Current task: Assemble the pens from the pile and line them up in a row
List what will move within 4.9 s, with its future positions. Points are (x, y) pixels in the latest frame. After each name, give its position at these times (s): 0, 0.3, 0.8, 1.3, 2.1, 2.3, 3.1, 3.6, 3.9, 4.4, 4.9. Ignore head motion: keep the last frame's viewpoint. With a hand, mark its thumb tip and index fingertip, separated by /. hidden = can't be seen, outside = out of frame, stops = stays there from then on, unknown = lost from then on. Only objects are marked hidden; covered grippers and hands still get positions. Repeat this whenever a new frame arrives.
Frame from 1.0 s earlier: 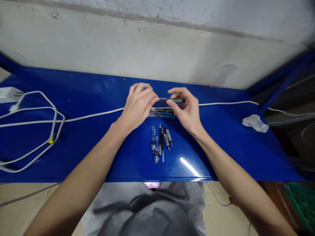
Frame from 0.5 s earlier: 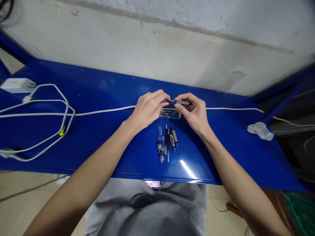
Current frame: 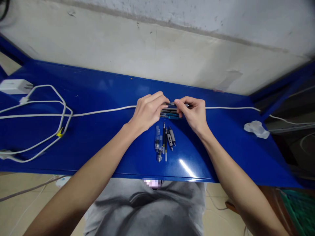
left hand: (165, 103)/(168, 105) (161, 101)/(165, 105) (168, 104)/(169, 102) (170, 103)/(167, 104) (169, 103)/(166, 104) (169, 103)/(166, 104) (169, 106)/(167, 105) (172, 107)/(167, 106) (171, 107)/(167, 106) (172, 106)/(167, 107) (170, 111)/(170, 111)
right hand: (174, 100)/(176, 110) (171, 104)/(171, 103) (176, 99)/(176, 104) (175, 101)/(175, 109) (174, 101)/(175, 109) (174, 101)/(175, 109) (175, 102)/(178, 113) (176, 101)/(182, 114) unknown

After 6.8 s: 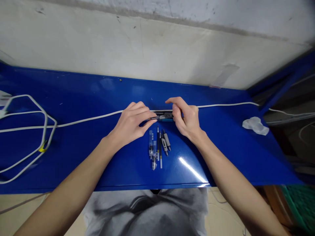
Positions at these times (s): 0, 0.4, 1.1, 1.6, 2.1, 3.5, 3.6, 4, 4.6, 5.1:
clear pen with grey grip: (159, 117) (160, 117) (160, 118) (160, 120) (157, 122) (155, 122) (155, 122) stops
left hand: (157, 120)/(157, 118) (158, 119)/(157, 118) (158, 119)/(157, 118) (156, 122)/(156, 121) (155, 124)/(155, 122) (151, 117)/(151, 121) stops
right hand: (174, 105)/(166, 104) (166, 109)/(169, 118) (165, 109)/(171, 120) (165, 111)/(175, 123) (161, 122)/(170, 125) (163, 117)/(166, 122) stops

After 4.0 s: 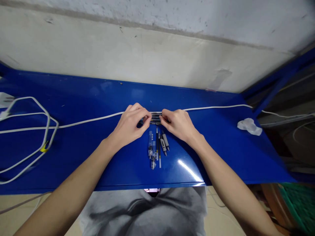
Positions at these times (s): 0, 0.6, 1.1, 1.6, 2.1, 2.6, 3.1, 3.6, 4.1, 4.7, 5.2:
clear pen barrel: (150, 144) (150, 144) (150, 144) (150, 144) (150, 144) (150, 144) (150, 144) (150, 144) (150, 144) (143, 146) (146, 96)
left hand: (150, 118)/(150, 121) (150, 118)/(150, 121) (150, 118)/(151, 122) (150, 118)/(151, 121) (150, 118)/(151, 121) (150, 118)/(151, 121) (151, 118)/(151, 122) (149, 117)/(149, 119) (148, 134)/(143, 138) (146, 129)/(140, 132) (152, 92)/(149, 95)

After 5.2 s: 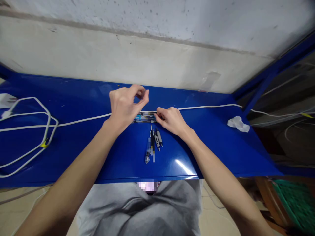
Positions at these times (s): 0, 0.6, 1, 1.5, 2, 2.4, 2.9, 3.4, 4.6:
clear pen barrel: (140, 96) (145, 107) (144, 108) (146, 109) (146, 110) (145, 110) (145, 110) (144, 110) (143, 106)
left hand: (146, 92)/(144, 95) (153, 103)/(153, 103) (153, 103)/(152, 104) (156, 104)/(153, 106) (156, 104)/(153, 106) (156, 104)/(153, 105) (155, 105)/(153, 105) (154, 105)/(152, 104) (153, 103)/(150, 104)
right hand: (157, 115)/(160, 120) (156, 116)/(160, 120) (156, 116)/(159, 120) (155, 116)/(158, 120) (156, 116)/(158, 120) (156, 116)/(158, 120) (156, 116)/(158, 120) (157, 112)/(160, 117) (150, 165)/(146, 126)

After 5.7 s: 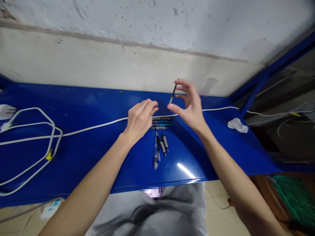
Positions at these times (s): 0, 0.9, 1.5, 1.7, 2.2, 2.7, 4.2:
black ink refill: (173, 94) (170, 105) (165, 107) (162, 110) (159, 117) (159, 116) (160, 111)
left hand: (157, 108)/(159, 108) (160, 115)/(163, 120) (160, 112)/(160, 114) (160, 112)/(160, 114) (156, 113)/(158, 115) (156, 112)/(158, 114) (155, 111)/(159, 112)
right hand: (165, 109)/(172, 83) (163, 116)/(169, 103) (179, 104)/(175, 96) (172, 108)/(169, 105) (165, 114)/(164, 118) (166, 113)/(162, 114) (157, 135)/(157, 136)

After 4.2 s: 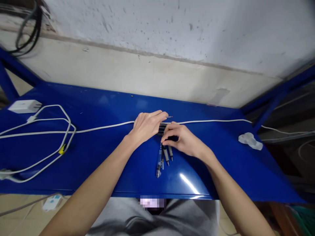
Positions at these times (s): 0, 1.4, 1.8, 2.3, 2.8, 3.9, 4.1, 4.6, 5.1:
small metal pen spring: hidden hidden (154, 144) (162, 132) (169, 120) (170, 120) stops
left hand: (163, 118)/(167, 118) (162, 116)/(164, 117) (156, 117)/(162, 119) (159, 121)/(163, 123) (160, 120)/(165, 122) (162, 120)/(166, 122) stops
right hand: (162, 142)/(162, 143) (159, 140)/(157, 143) (159, 139)/(157, 144) (169, 122)/(166, 123) (171, 121)/(170, 120) (172, 119)/(171, 120) stops

